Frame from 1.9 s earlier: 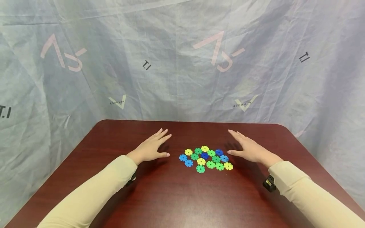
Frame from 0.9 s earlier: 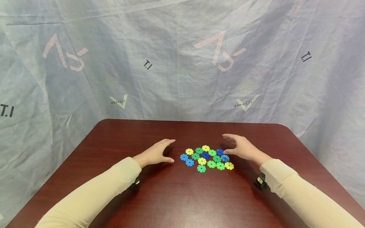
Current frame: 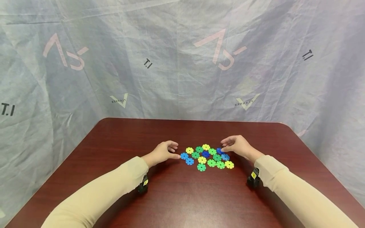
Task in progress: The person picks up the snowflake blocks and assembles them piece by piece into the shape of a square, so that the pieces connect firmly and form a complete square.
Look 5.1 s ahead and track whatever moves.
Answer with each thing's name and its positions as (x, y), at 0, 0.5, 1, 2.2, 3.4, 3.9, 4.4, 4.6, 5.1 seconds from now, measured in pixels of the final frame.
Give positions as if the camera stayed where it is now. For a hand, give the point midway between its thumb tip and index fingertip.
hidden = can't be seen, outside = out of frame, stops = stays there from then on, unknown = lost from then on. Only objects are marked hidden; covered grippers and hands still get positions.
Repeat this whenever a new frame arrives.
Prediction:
light blue snowflake block: (184, 156) (184, 156) (185, 156) (183, 154) (187, 145) stops
dark blue snowflake block: (220, 151) (220, 151) (220, 151) (222, 149) (210, 142) (201, 142) (195, 142) (195, 142) (193, 145)
left hand: (186, 150) (188, 153) (190, 154) (189, 152) (193, 143) (195, 141) stops
right hand: (227, 146) (226, 149) (226, 150) (228, 147) (218, 140) (209, 139) (203, 139) (202, 139) (201, 141)

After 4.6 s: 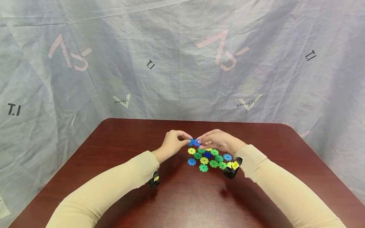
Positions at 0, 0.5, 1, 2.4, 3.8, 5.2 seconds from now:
left hand: (198, 139) (197, 141) (198, 142) (203, 145) (201, 147) (200, 148)
right hand: (204, 140) (203, 142) (203, 143) (203, 142) (221, 148) (220, 150)

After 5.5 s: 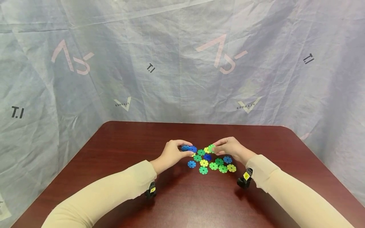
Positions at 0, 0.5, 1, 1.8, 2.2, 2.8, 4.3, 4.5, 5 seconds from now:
dark blue snowflake block: (193, 149) (192, 147) (193, 147) (191, 147) (190, 146) (189, 145) (187, 146) stops
light green snowflake block: (212, 149) (206, 146) (201, 146) (198, 146) (196, 146) (196, 144) (195, 147) stops
right hand: (218, 147) (213, 145) (208, 145) (205, 146) (203, 146) (202, 145) (206, 144) (207, 144) (215, 147)

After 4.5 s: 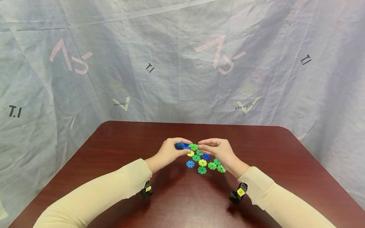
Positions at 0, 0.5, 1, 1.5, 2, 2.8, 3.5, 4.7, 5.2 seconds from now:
yellow snowflake block: (230, 168) (230, 168) (230, 168) (230, 168) (230, 168) (231, 169) (223, 160) (205, 147) (203, 148)
right hand: (206, 144) (214, 147) (220, 151) (228, 154) (234, 164) (235, 164) (230, 159) (212, 148) (212, 148)

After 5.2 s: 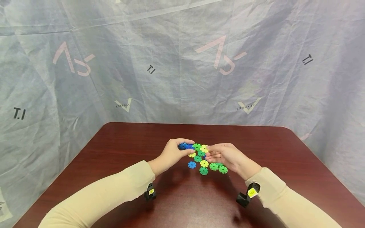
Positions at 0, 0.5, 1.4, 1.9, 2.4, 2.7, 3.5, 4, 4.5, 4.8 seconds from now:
right hand: (213, 149) (211, 147) (210, 147) (210, 146) (209, 147) (211, 144) (219, 149) (222, 155) (224, 159) (224, 160)

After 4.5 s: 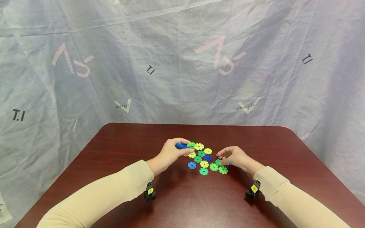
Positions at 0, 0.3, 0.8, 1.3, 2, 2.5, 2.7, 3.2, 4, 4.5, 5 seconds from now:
light blue snowflake block: (179, 146) (179, 146) (179, 147) (180, 146) (179, 146) (180, 147) (180, 147) (180, 147) (185, 164) (188, 171) (188, 170)
dark blue snowflake block: (185, 146) (185, 146) (185, 147) (185, 146) (184, 146) (185, 147) (186, 147) (186, 147) (190, 161) (191, 166) (189, 165)
light green snowflake block: (192, 145) (191, 145) (191, 146) (193, 145) (192, 145) (192, 146) (192, 146) (193, 146) (195, 156) (194, 162) (191, 160)
yellow snowflake block: (199, 146) (199, 147) (199, 147) (200, 147) (199, 148) (198, 149) (199, 149) (200, 149) (199, 153) (194, 153) (192, 155)
dark green snowflake block: (219, 162) (219, 162) (220, 159) (217, 150) (208, 148) (206, 147) (205, 147) (206, 147) (203, 147) (197, 149) (193, 149)
left hand: (199, 146) (199, 147) (199, 147) (201, 147) (200, 148) (199, 148) (200, 148) (200, 147) (203, 151) (205, 152) (201, 151)
right hand: (224, 159) (224, 160) (224, 157) (222, 148) (215, 146) (212, 147) (211, 146) (212, 148) (209, 146) (204, 147) (213, 145)

